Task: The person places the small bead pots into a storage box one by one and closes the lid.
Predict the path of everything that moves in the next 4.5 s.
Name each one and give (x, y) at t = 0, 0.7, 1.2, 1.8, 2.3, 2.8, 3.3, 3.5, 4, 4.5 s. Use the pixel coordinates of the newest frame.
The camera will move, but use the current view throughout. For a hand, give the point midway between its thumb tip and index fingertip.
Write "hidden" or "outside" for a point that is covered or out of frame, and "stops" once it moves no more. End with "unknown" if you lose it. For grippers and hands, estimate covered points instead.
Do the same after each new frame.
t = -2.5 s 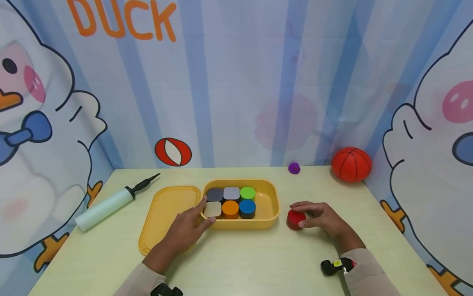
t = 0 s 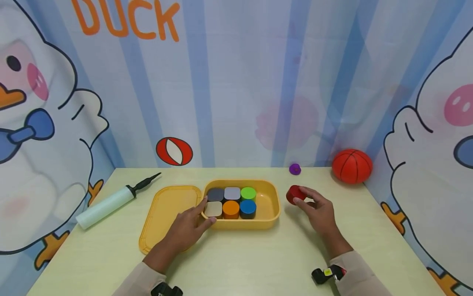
red round bead pot: (296, 195) (285, 186) (276, 185) (267, 194) (264, 200) stops
right hand: (292, 189) (282, 183) (273, 183) (264, 190) (262, 195) (262, 197) (261, 197) (261, 195) (260, 189) (240, 195)

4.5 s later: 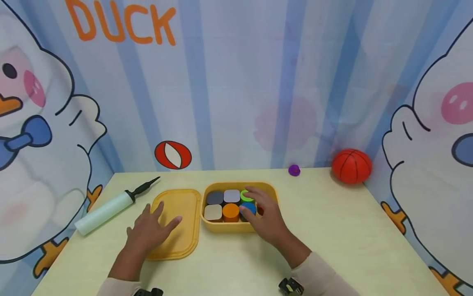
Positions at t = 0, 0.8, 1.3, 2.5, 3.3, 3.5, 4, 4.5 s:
yellow storage box lid: (171, 223) (171, 223) (171, 223) (170, 221) (168, 198) (171, 193) (193, 194) (206, 206)
left hand: (176, 204) (172, 211) (172, 212) (166, 210) (162, 199) (165, 195) (184, 193) (194, 201)
right hand: (240, 197) (204, 229) (201, 239) (191, 241) (189, 226) (196, 216) (214, 193) (229, 177)

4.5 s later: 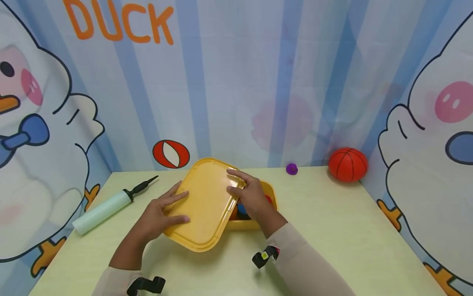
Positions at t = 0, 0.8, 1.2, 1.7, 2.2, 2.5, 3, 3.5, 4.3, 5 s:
yellow storage box lid: (204, 204) (217, 188) (219, 180) (225, 170) (229, 173) (232, 179) (236, 186) (239, 192) (238, 198) (239, 201)
left hand: (193, 199) (192, 189) (189, 178) (203, 170) (203, 176) (206, 179) (212, 191) (216, 198) (218, 204) (218, 206)
right hand: (227, 176) (247, 167) (249, 170) (254, 163) (258, 165) (259, 175) (262, 184) (264, 191) (262, 199) (262, 201)

